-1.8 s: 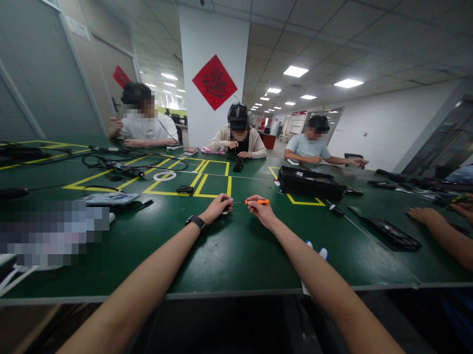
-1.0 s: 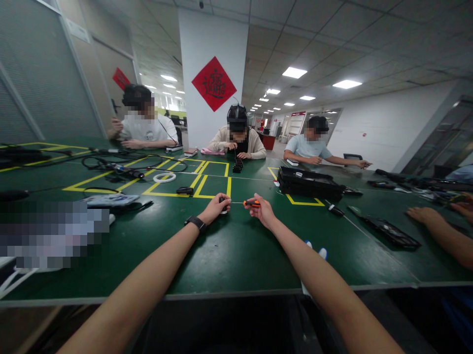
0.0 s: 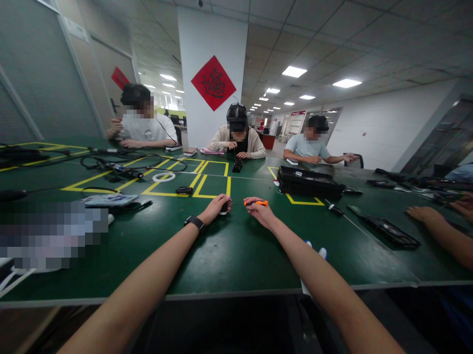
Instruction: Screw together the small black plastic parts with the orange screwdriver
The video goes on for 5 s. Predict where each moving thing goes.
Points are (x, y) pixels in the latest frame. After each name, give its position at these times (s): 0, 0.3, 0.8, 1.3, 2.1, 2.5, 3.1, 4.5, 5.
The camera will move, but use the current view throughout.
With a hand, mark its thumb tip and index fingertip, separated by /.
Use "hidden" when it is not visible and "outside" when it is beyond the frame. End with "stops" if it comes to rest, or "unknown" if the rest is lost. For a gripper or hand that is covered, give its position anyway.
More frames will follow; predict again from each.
right hand: (249, 205)/(248, 203) (252, 197)/(247, 199) (254, 197)/(249, 200) (254, 197)/(249, 200) (252, 200)/(252, 201) (254, 197)/(250, 200) (251, 201)/(251, 200) stops

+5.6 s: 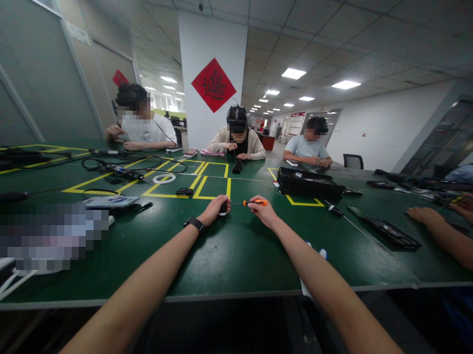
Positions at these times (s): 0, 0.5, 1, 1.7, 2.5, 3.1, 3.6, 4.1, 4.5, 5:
orange screwdriver: (253, 204) (248, 211) (246, 210) (246, 210) (248, 210) (247, 213) (249, 214) stops
small black plastic part: (223, 208) (223, 210) (223, 209) (223, 207) (222, 207) (225, 204) (235, 205) (253, 202) (253, 205) (284, 203)
left hand: (227, 196)/(230, 202) (231, 200)/(230, 202) (228, 197)/(230, 202) (224, 194)/(230, 202) (227, 196)/(228, 200) (233, 207)/(229, 205) (234, 193)/(233, 186) (232, 209)/(228, 203) (229, 210)/(227, 211) (226, 206)/(226, 208)
right hand: (249, 205)/(252, 203) (244, 216)/(243, 212) (246, 208)/(243, 208) (246, 210)/(245, 211) (248, 213)/(247, 210) (246, 215)/(247, 212) (234, 214)/(233, 200) (251, 200)/(253, 199) (257, 201)/(255, 200) (282, 207)/(283, 203)

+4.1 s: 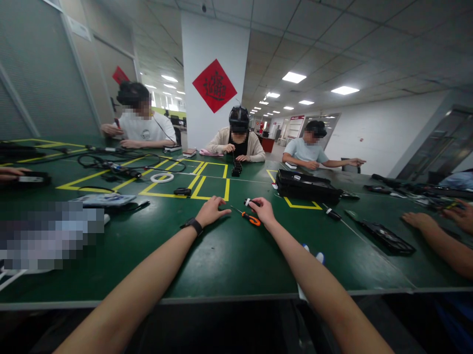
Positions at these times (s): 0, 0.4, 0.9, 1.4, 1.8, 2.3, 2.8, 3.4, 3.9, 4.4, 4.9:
small black plastic part: (251, 204) (252, 207) (282, 205) (344, 223) (347, 226) (347, 226) (347, 226) (347, 226) (347, 226) (345, 225) (341, 222)
left hand: (230, 210)/(226, 204) (227, 211)/(225, 212) (224, 207)/(224, 209) (227, 204)/(228, 205) (242, 210)/(243, 203) (212, 193)/(207, 182) (212, 202)/(215, 199) (217, 206)/(221, 205) stops
right hand: (250, 202)/(251, 201) (256, 202)/(253, 202) (280, 209)/(282, 205) (346, 222)/(353, 213) (250, 213)/(248, 209) (247, 203)/(247, 203) unknown

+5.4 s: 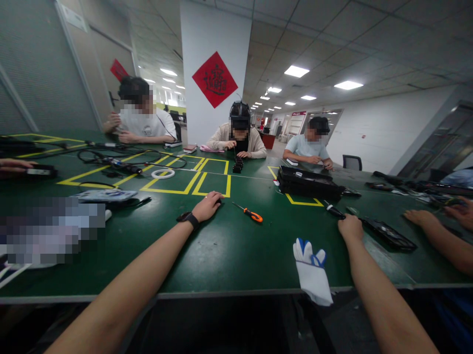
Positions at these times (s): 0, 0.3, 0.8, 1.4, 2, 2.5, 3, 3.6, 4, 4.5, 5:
orange screwdriver: (251, 214) (251, 214) (251, 214) (251, 214) (245, 209) (249, 201) (247, 199) (248, 203) stops
left hand: (219, 204)/(225, 199) (219, 204)/(225, 199) (219, 204)/(225, 200) (220, 204)/(225, 199) (229, 212)/(232, 199) (233, 204)/(226, 202) (235, 201)/(228, 193) (228, 198)/(225, 195) (227, 200)/(226, 192) (232, 199)/(230, 198) (231, 198)/(229, 198)
right hand: (342, 220)/(342, 217) (342, 221)/(345, 215) (343, 219)/(344, 213) (338, 208)/(345, 203) (243, 214)/(246, 210) (252, 199)/(248, 204) (251, 200)/(249, 200) (248, 205)/(245, 203) (245, 209)/(241, 207) stops

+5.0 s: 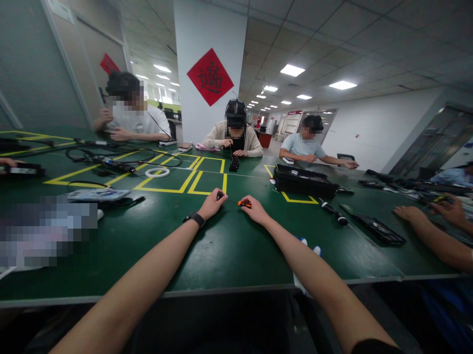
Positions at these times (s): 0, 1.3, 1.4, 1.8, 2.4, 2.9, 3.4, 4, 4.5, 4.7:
right hand: (241, 207)/(239, 202) (243, 203)/(241, 204) (243, 204)/(242, 203) (244, 202)/(242, 202) (243, 206)/(244, 204) (243, 203)/(242, 206) (244, 201)/(241, 204) (244, 200)/(241, 203) (244, 193)/(239, 196) (244, 192)/(240, 194)

